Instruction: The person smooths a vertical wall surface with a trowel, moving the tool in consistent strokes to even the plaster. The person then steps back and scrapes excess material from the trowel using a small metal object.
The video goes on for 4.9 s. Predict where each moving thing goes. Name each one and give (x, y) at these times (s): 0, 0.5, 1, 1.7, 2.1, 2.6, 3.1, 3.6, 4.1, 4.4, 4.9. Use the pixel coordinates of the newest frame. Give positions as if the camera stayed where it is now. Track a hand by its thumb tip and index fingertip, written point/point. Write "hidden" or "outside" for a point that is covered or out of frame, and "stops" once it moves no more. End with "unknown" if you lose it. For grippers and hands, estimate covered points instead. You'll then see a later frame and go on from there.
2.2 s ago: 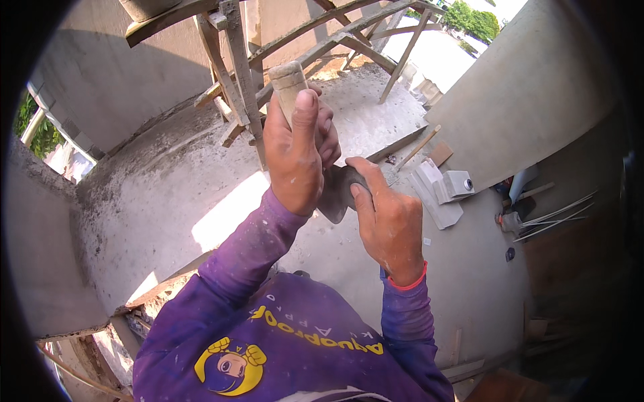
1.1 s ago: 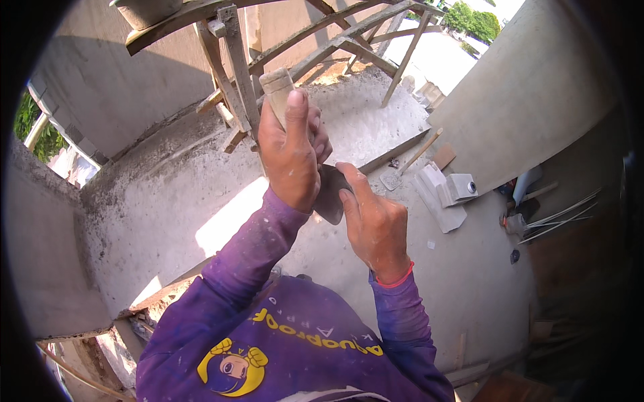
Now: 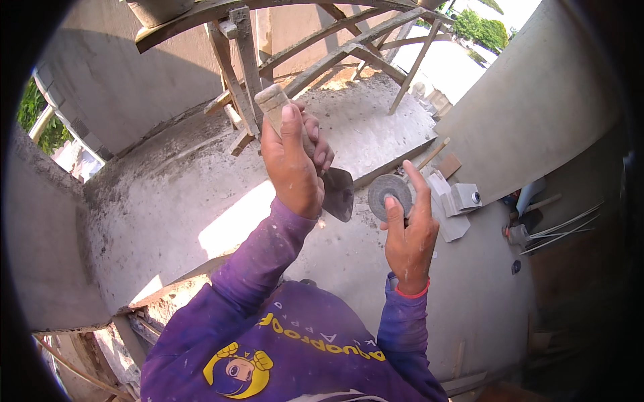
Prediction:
wooden-handled trowel: (314, 161) (318, 162) (353, 213) (346, 205) (338, 206) (340, 204) (338, 210) (347, 208) (341, 214) (348, 207) (348, 229)
grinding disc with orange label: (389, 197) (385, 188) (418, 188) (362, 221) (356, 222) (357, 223) (370, 219) (363, 227) (368, 216) (351, 226) (362, 225)
left hand: (282, 102)/(303, 108) (221, 126)/(311, 150) (343, 245)/(355, 220) (344, 245)/(344, 215) (338, 244)/(338, 217) (339, 243)/(340, 218) (341, 243)/(341, 218) (340, 248)/(346, 222) (337, 250)/(343, 224) (337, 254)/(342, 227) (342, 259)/(348, 232)
right hand: (387, 198)/(396, 170) (374, 201)/(380, 189) (414, 204)/(411, 186) (373, 231)/(375, 221) (373, 223)/(374, 215) (377, 222)/(380, 212) (380, 224)/(383, 213) (381, 227)/(383, 215) (378, 224)/(383, 209) (375, 225)/(378, 211) (378, 229)/(382, 215)

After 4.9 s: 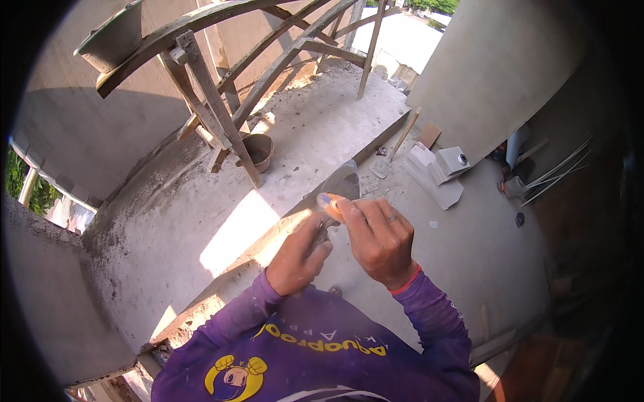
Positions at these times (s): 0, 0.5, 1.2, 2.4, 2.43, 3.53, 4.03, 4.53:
wooden-handled trowel: (327, 215) (332, 218) (329, 213) (322, 202) stops
grinding disc with orange label: (335, 207) (348, 194) (349, 183) (332, 219) (329, 220) (349, 175) (335, 179) (339, 179)
left hand: (328, 246)/(328, 218) (328, 250)/(330, 223) (325, 248)/(325, 221) (320, 240)/(320, 214) stops
right hand: (353, 208)/(351, 193) (360, 200)/(359, 185) (357, 199)/(353, 187) (363, 213)/(355, 199) (358, 216)/(349, 203) (358, 189)/(356, 171) (355, 179)/(352, 165) (362, 177)/(358, 164)

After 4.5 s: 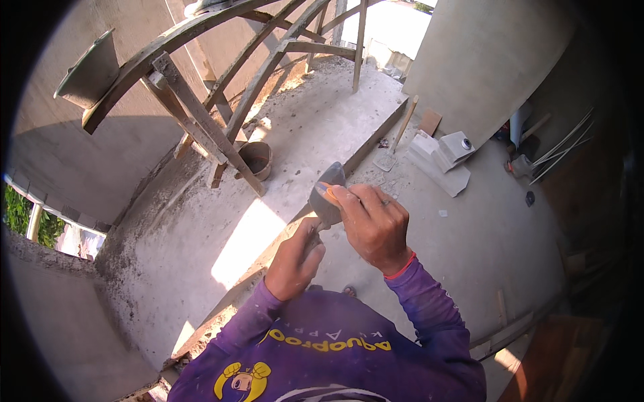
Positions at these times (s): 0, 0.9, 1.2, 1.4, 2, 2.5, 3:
wooden-handled trowel: (322, 216) (321, 223) (321, 222) (319, 231) (319, 201) (328, 232) (334, 234)
grinding disc with orange label: (333, 195) (326, 204) (337, 195) (320, 215) (322, 225) (367, 185) (378, 209)
right hand: (357, 189)/(352, 177) (347, 209)/(340, 193) (345, 210)/(340, 195) (343, 208)/(337, 193) (334, 229)/(324, 210) (365, 192)/(364, 179) (379, 217)/(390, 187)

